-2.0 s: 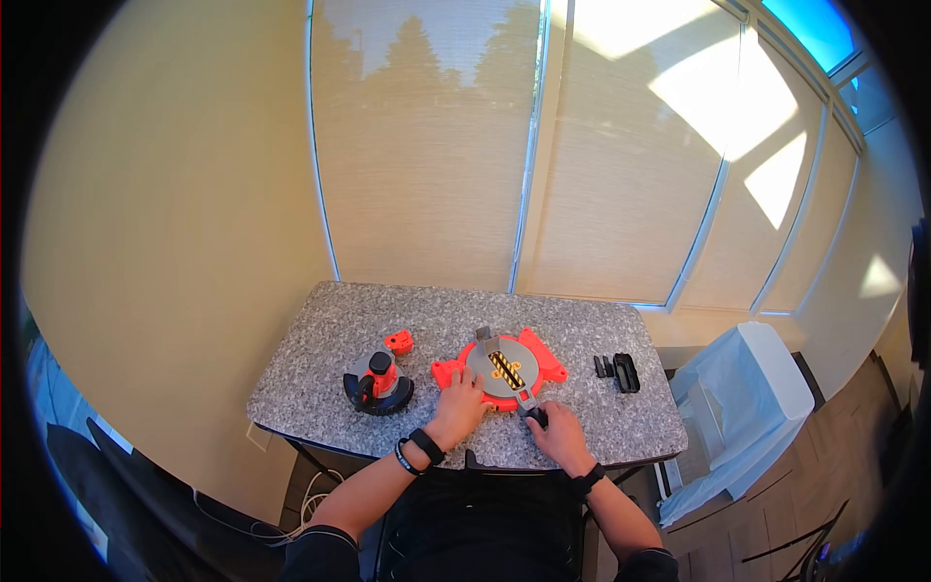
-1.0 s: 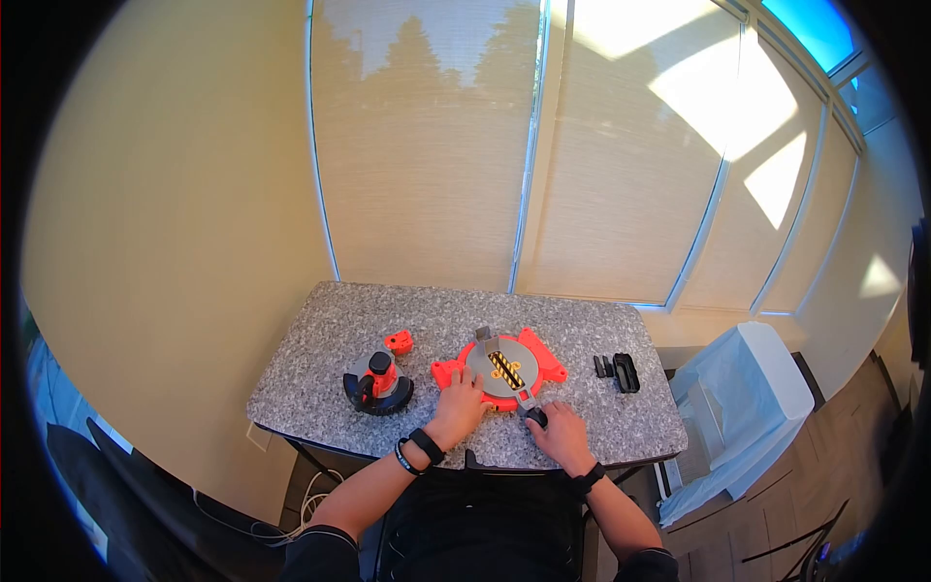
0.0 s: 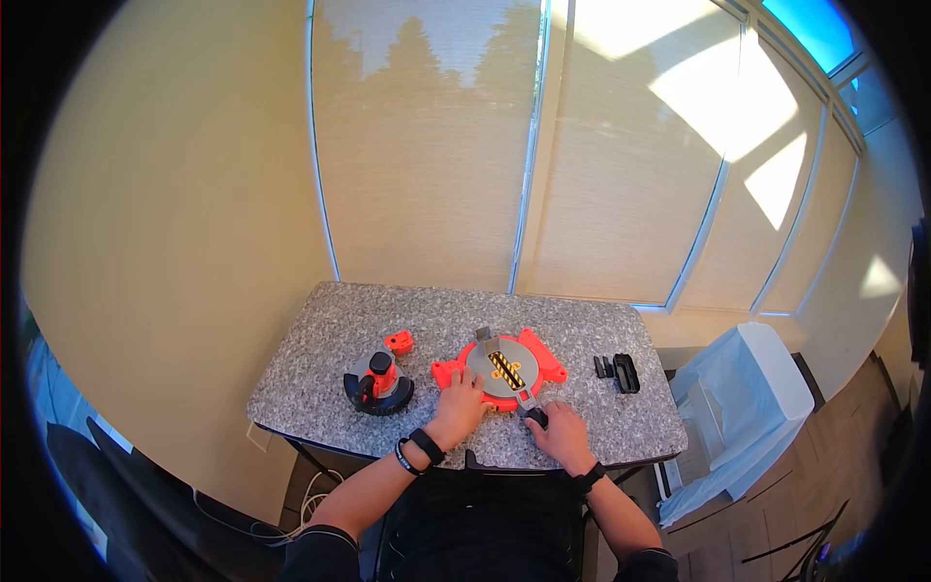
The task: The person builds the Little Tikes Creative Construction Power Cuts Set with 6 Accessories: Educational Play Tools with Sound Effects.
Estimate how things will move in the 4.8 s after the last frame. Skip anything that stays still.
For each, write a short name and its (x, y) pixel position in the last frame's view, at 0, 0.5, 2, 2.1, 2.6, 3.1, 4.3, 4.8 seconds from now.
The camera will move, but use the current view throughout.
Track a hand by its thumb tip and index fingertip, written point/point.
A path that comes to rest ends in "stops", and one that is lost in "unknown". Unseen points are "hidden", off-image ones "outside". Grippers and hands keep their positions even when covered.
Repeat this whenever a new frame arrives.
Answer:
black handle knob: (538, 418) (539, 418) (537, 419) (537, 419) (535, 419) (520, 427) (506, 440) (507, 440)
right hand: (529, 419)/(547, 415) (529, 419)/(547, 414) (549, 377)/(556, 367) (551, 374)/(556, 357) (550, 373)/(551, 354) (552, 384)/(557, 367) (577, 372)/(581, 370) (598, 365)/(598, 363)

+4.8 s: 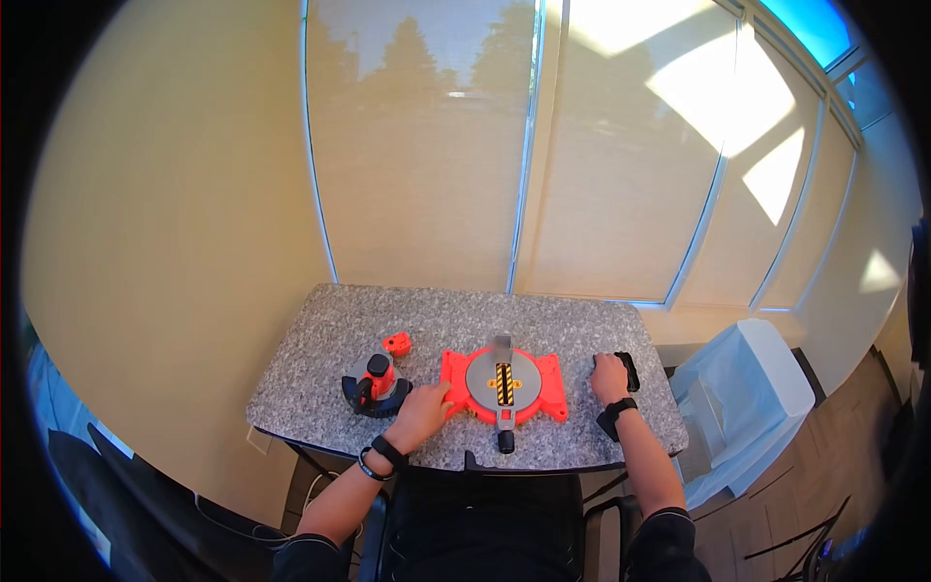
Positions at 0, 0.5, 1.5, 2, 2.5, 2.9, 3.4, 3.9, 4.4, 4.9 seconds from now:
small black fence piece: hidden hidden hidden hidden (591, 362) (592, 362) (591, 350) (561, 352) (538, 357) (532, 360)
right hand: (597, 364)/(597, 362) (599, 360)/(599, 361) (601, 355)/(601, 354) (599, 359)/(601, 353) (594, 370)/(599, 354) (595, 368)/(600, 354) (598, 354)/(598, 349) (569, 355)/(567, 350) (548, 357)/(544, 351) (544, 360)/(536, 352)

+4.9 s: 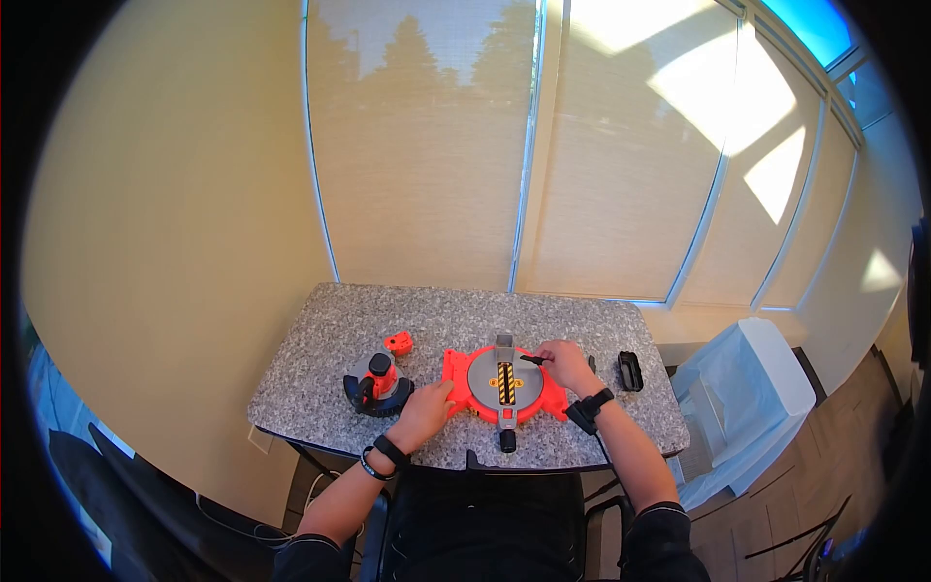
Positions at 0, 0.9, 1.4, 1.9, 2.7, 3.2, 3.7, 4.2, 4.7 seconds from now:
right hand: (545, 359)/(538, 351) (553, 364)/(543, 361) (554, 365)/(544, 359) (553, 367)/(543, 362) (594, 369)/(589, 361) (592, 375)/(589, 368) (593, 373)/(595, 370) (596, 376)/(598, 365) (595, 383)/(598, 378)

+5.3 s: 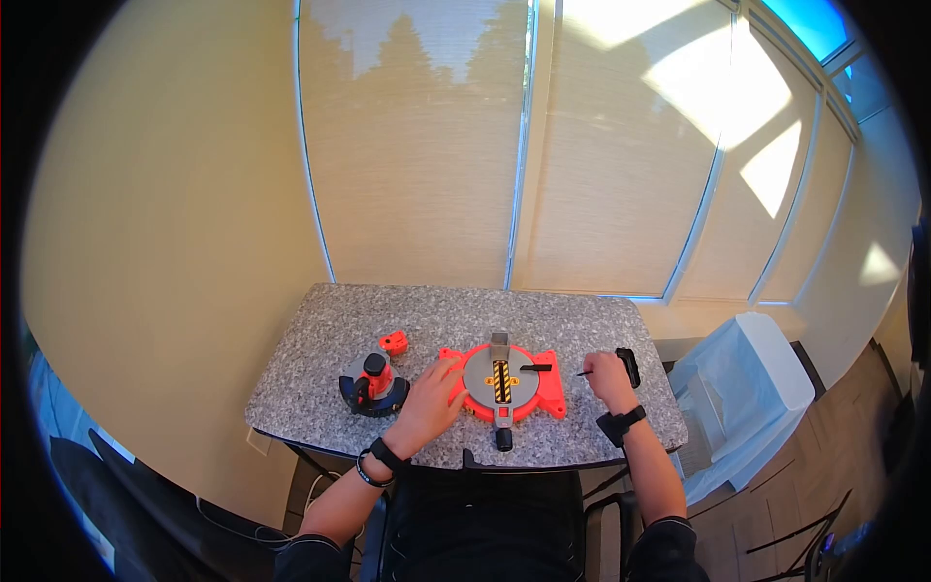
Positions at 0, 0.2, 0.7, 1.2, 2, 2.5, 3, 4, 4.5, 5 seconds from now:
small black fence piece: (583, 374) (572, 372) (517, 404) (495, 402) (478, 361) (471, 361) stops
left hand: (465, 391)/(464, 368) (469, 389)/(468, 368) (487, 393)/(493, 370) (489, 402)/(498, 386) (464, 363)/(469, 355) (457, 360)/(460, 353) (454, 362)/(458, 354) stops
right hand: (593, 369)/(589, 366) (580, 366)/(576, 363) (523, 397)/(518, 391) (507, 408)/(503, 406) (534, 375)/(532, 367) (541, 384)/(539, 363) (542, 385)/(539, 365) (543, 382)/(540, 364) stops

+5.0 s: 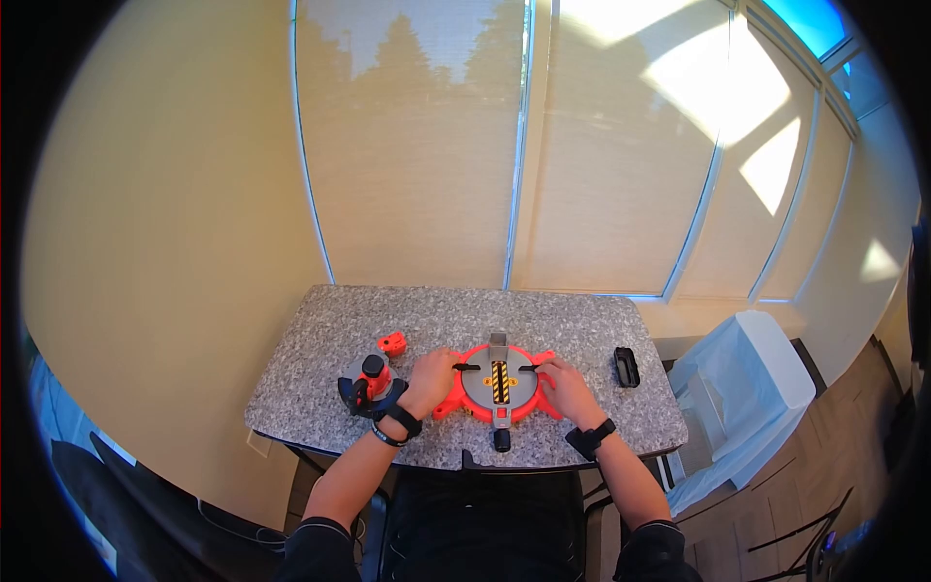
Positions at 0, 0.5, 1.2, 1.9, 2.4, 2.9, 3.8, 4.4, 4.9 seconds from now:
orange and black toy saw head: (374, 380) (374, 380) (374, 380) (374, 380) (372, 380) (386, 375) (448, 394) (463, 389) (480, 362)
left hand: (454, 365)/(457, 361) (409, 339)/(402, 322) (341, 353)/(339, 356) (353, 364)/(353, 366) (352, 364)/(351, 360) (369, 354)/(366, 343) (446, 366)/(444, 352) (459, 359)/(452, 345) (447, 339)/(447, 315)
right hand: (545, 378)/(538, 367) (546, 378)/(539, 370) (546, 379)/(540, 370) (544, 379)/(539, 368) (542, 378)/(540, 362) (513, 359)/(510, 331) (489, 363)/(480, 338) (496, 372)/(488, 339) (503, 357)/(500, 323)

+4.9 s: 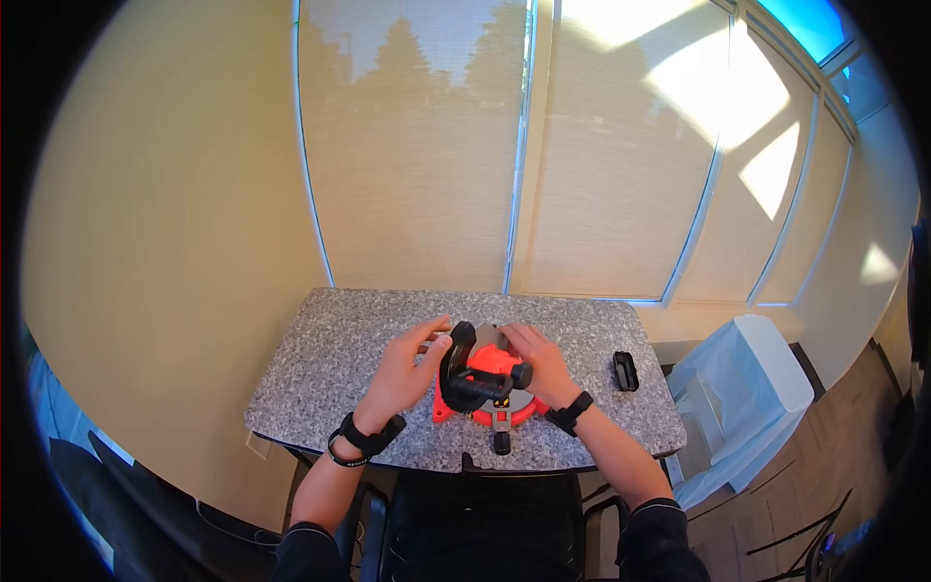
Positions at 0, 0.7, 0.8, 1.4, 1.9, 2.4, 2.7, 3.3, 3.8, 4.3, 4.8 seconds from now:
orange and black toy saw head: (483, 364) (509, 315) (509, 310) (513, 305) (519, 313) (518, 320) (516, 329) (516, 338) stops
left hand: (450, 342)/(449, 318) (456, 394)/(443, 360) (459, 397)/(445, 360) (458, 401)/(443, 379) (458, 401)/(442, 379) (459, 401)/(443, 379) (459, 401)/(442, 378) (460, 402)/(445, 381) (461, 402)/(444, 383) (459, 402)/(442, 385) (459, 402)/(454, 357)
right hand: (503, 360)/(502, 327) (507, 324)/(506, 310) (505, 323)/(505, 310) (501, 322)/(501, 305) (501, 329)/(499, 311) (504, 335)/(504, 329) (500, 338)/(499, 334) (502, 347)/(501, 344) (499, 348)/(498, 341) (512, 364)/(508, 342) (552, 349)/(560, 301)

